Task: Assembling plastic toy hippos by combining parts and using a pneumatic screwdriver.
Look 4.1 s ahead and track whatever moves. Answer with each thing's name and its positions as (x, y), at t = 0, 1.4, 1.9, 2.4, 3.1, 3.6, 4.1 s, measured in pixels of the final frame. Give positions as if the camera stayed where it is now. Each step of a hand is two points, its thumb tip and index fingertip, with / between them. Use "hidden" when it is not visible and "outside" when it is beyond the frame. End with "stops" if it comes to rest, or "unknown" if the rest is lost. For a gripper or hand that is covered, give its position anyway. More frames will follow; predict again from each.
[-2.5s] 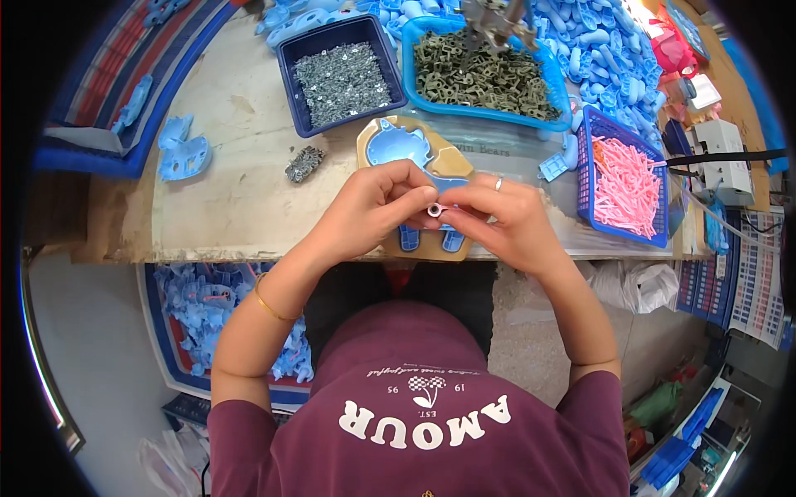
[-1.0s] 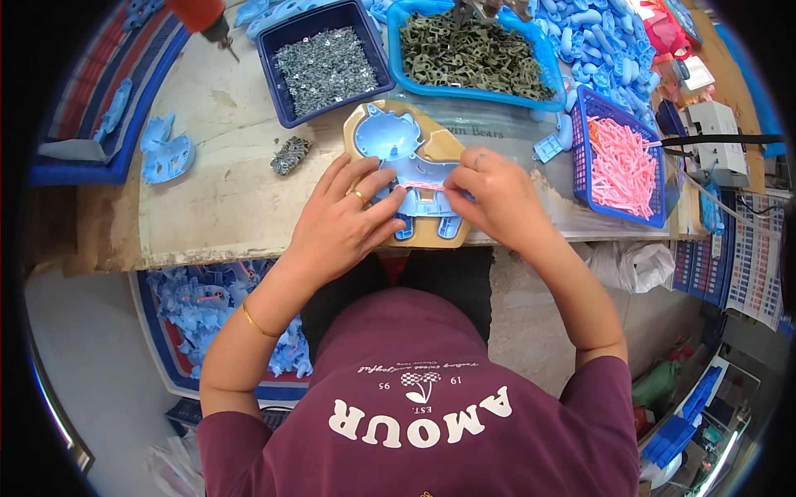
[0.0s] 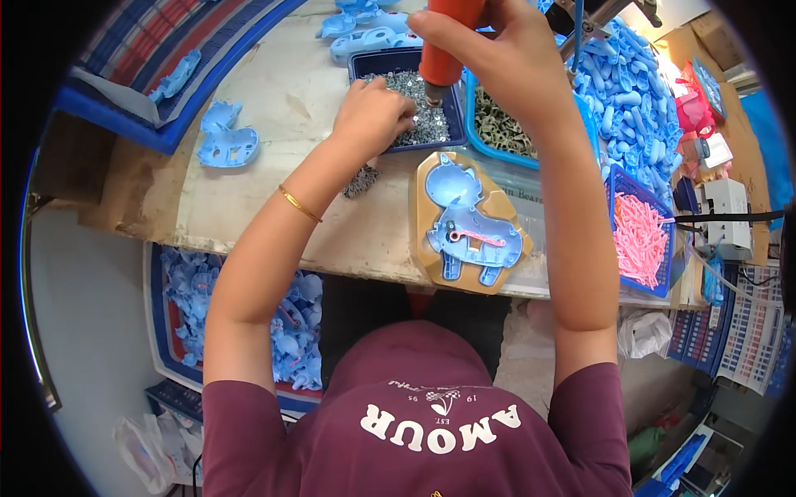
orange electric screwdriver: (450, 37) (565, 107) (599, 168) (586, 168) (330, 48) stops
black and steel pneumatic screwdriver: (561, 91) (561, 91) (561, 91) (561, 91) (561, 91) (561, 147) (576, 130)
left hand: (409, 129)/(403, 122) (474, 219)/(466, 209) (482, 268)/(486, 244) (481, 261)/(481, 243) (438, 266)/(450, 242) (443, 272)/(459, 253) (447, 267)/(456, 254)
right hand: (411, 15)/outside (506, 141)/(490, 112) (538, 188)/(536, 165) (527, 182)/(539, 171) unknown

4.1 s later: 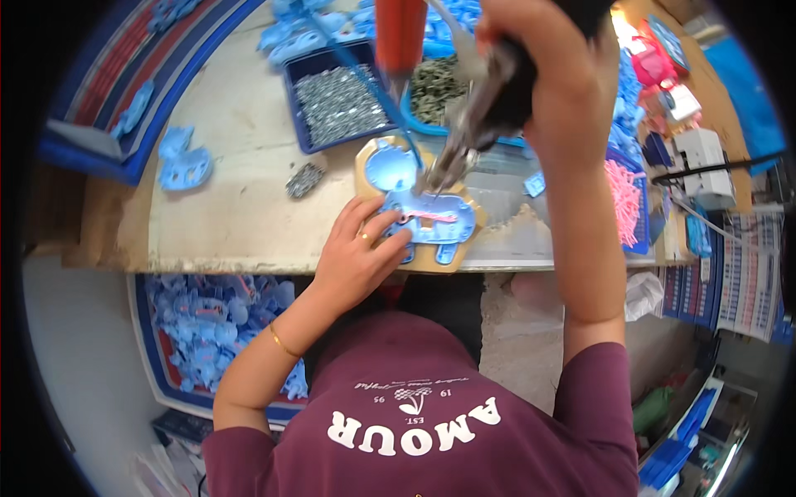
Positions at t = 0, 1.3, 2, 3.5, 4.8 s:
black and steel pneumatic screwdriver: (504, 87) outside stops
blue hippo body shell: hidden hidden hidden (316, 194) (418, 192)
blue hippo leg piece: hidden hidden (450, 218) (445, 250) (445, 250)
left hand: (401, 250)/(406, 236) (408, 256)/(431, 217) (432, 262)/(452, 243) (315, 256)/(327, 225) (435, 242)/(438, 198)
right hand: outside (552, 86)/(553, 113) (566, 91)/(569, 86) (410, 247)/(396, 180) (504, 124)/(505, 106)

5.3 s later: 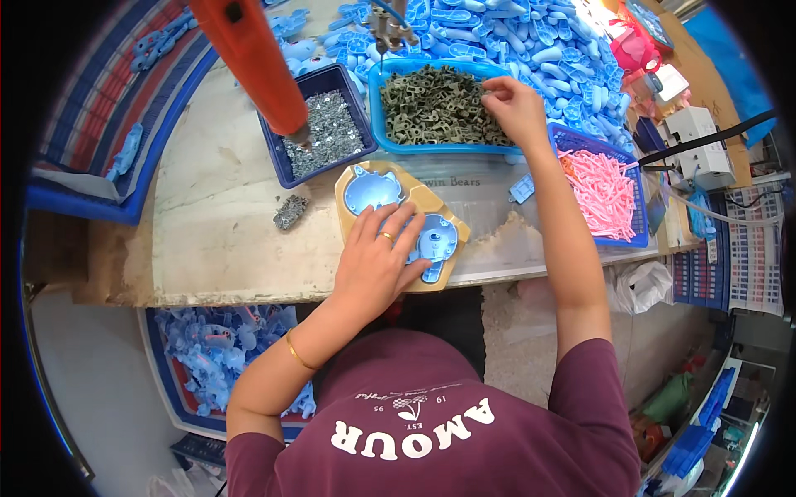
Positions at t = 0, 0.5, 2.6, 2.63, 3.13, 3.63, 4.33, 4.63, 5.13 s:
orange electric screwdriver: (249, 62) (249, 62) (249, 62) (249, 62) (249, 62) (249, 62) (249, 62) (249, 62) (278, 31)
pink plastic lever with ring: hidden hidden (427, 234) (425, 236) (399, 238) (396, 239) (410, 233) (408, 233) (426, 236)
olive plastic link piece: (486, 94) (455, 209) (408, 230) (407, 233) (383, 234) hidden hidden hidden (379, 235)
left hand: (424, 262)/(422, 217) (442, 223)/(450, 187) (407, 220)/(410, 232) (406, 222)/(410, 235) (356, 207)/(356, 205) (385, 267)/(385, 248) (397, 272)/(388, 250) (388, 270)/(386, 240) (324, 157)/(322, 144)
right hand: (485, 98)/(484, 88) (459, 207)/(457, 185) (431, 240)/(432, 228) (431, 244)/(430, 232) (401, 244)/(403, 236) (405, 241)/(402, 237) (435, 242)/(438, 233) (424, 238)/(426, 223) (222, 71)/(253, 13)

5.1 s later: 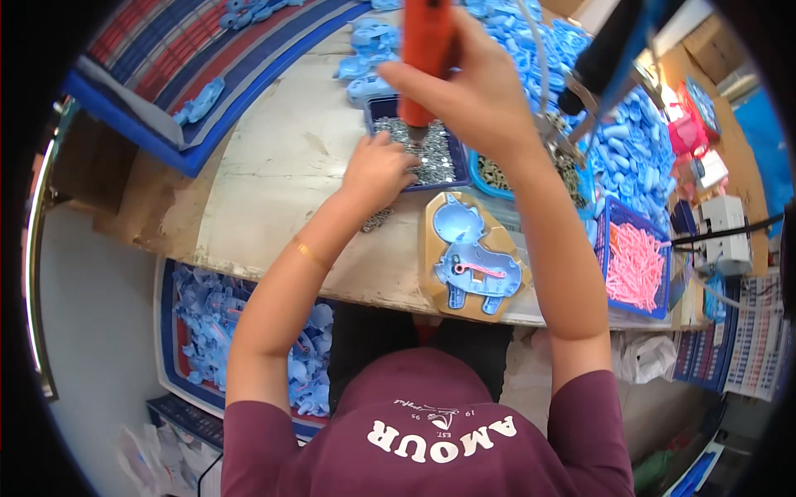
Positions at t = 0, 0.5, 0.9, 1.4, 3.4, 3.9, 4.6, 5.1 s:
orange electric screwdriver: (427, 50) (505, 66) (549, 111) (569, 155) hidden (328, 61) stops
black and steel pneumatic screwdriver: (597, 68) (597, 68) hidden hidden (549, 188) (563, 193) (581, 202) (545, 189)
left hand: (406, 174)/(406, 161) (414, 162)/(410, 161) (468, 230)/(462, 219) (493, 268)/(485, 254) (444, 299)/(464, 282) (445, 299)/(465, 282) (451, 259)/(448, 256) (445, 250)/(452, 245)
right hand: (380, 67)/(408, 23) (453, 114)/(473, 59) (494, 162)/(486, 111) (512, 201)/(508, 155) (552, 133)/(553, 63) (603, 114)/(587, 40) (610, 128)/(601, 59) (534, 155)/(555, 107)

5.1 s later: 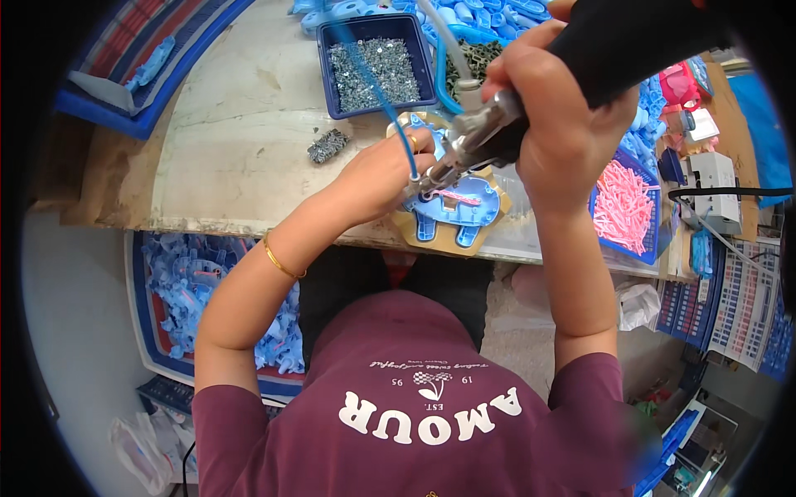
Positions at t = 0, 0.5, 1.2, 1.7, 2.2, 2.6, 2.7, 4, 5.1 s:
black and steel pneumatic screwdriver: (535, 99) (608, 72) (541, 18) stops
blue hippo body shell: (450, 189) (450, 189) (246, 261) hidden hidden hidden hidden hidden hidden
blue hippo body shell: hidden hidden hidden hidden hidden hidden hidden outside (448, 180)
pink plastic lever with ring: (453, 196) (453, 196) (252, 267) hidden hidden hidden hidden hidden hidden
blue hippo leg piece: hidden hidden hidden (521, 154) (469, 210) (477, 209) (473, 209) hidden (469, 235)
blue hippo leg piece: hidden hidden hidden hidden hidden (541, 67) (512, 96) (431, 215) (428, 228)
left hand: (418, 178)/(425, 173) (325, 147)/(318, 148) (204, 305)/(198, 274) (445, 236)/(480, 190) (447, 242)/(475, 223) (459, 247)/(476, 227) (456, 250)/(475, 230) (310, 24)/(315, 7) (394, 208)/(386, 170)
right hand: (523, 39)/(546, 4) outside (577, 99)/(573, 81) (514, 136)/(509, 131) (539, 47)/(537, 34) (551, 80)/(545, 52) (527, 112)/(513, 76) (431, 221)/(438, 215) (484, 236)/(479, 175)

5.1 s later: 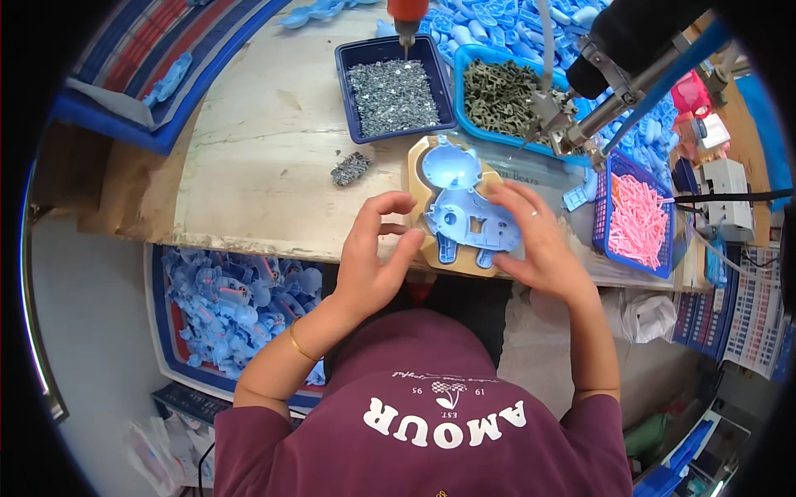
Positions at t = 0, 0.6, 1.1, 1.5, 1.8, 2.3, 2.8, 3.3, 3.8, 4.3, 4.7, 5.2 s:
pink plastic lever with ring: hidden hidden hidden hidden hidden hidden (524, 211) (483, 226) (466, 224) (449, 220) (465, 220) (467, 218)
olive plastic link piece: hidden hidden hidden (542, 114) (500, 179) (485, 207) (479, 207) (469, 219) (453, 215) (445, 212) hidden hidden
left hand: (413, 233)/(404, 196) (476, 245)/(488, 202) (470, 248)/(483, 206) (477, 246)/(486, 202) (497, 220)/(502, 180) (483, 202)/(490, 193) (476, 189)/(478, 192) (468, 205)/(474, 208) (420, 187)/(426, 177) (429, 215)/(438, 202) (437, 246)/(444, 223) (431, 243)/(445, 220)
right hand: (500, 257)/(494, 198) (499, 250)/(500, 205) (513, 108)/(512, 105) (541, 109)/(538, 107) (507, 188)/(499, 178) (597, 175)/(604, 170) (535, 222)/(534, 214) (490, 235)/(494, 229) (465, 229)/(472, 221) (452, 221)/(460, 217) (473, 226)/(478, 216) (489, 229)/(494, 222)

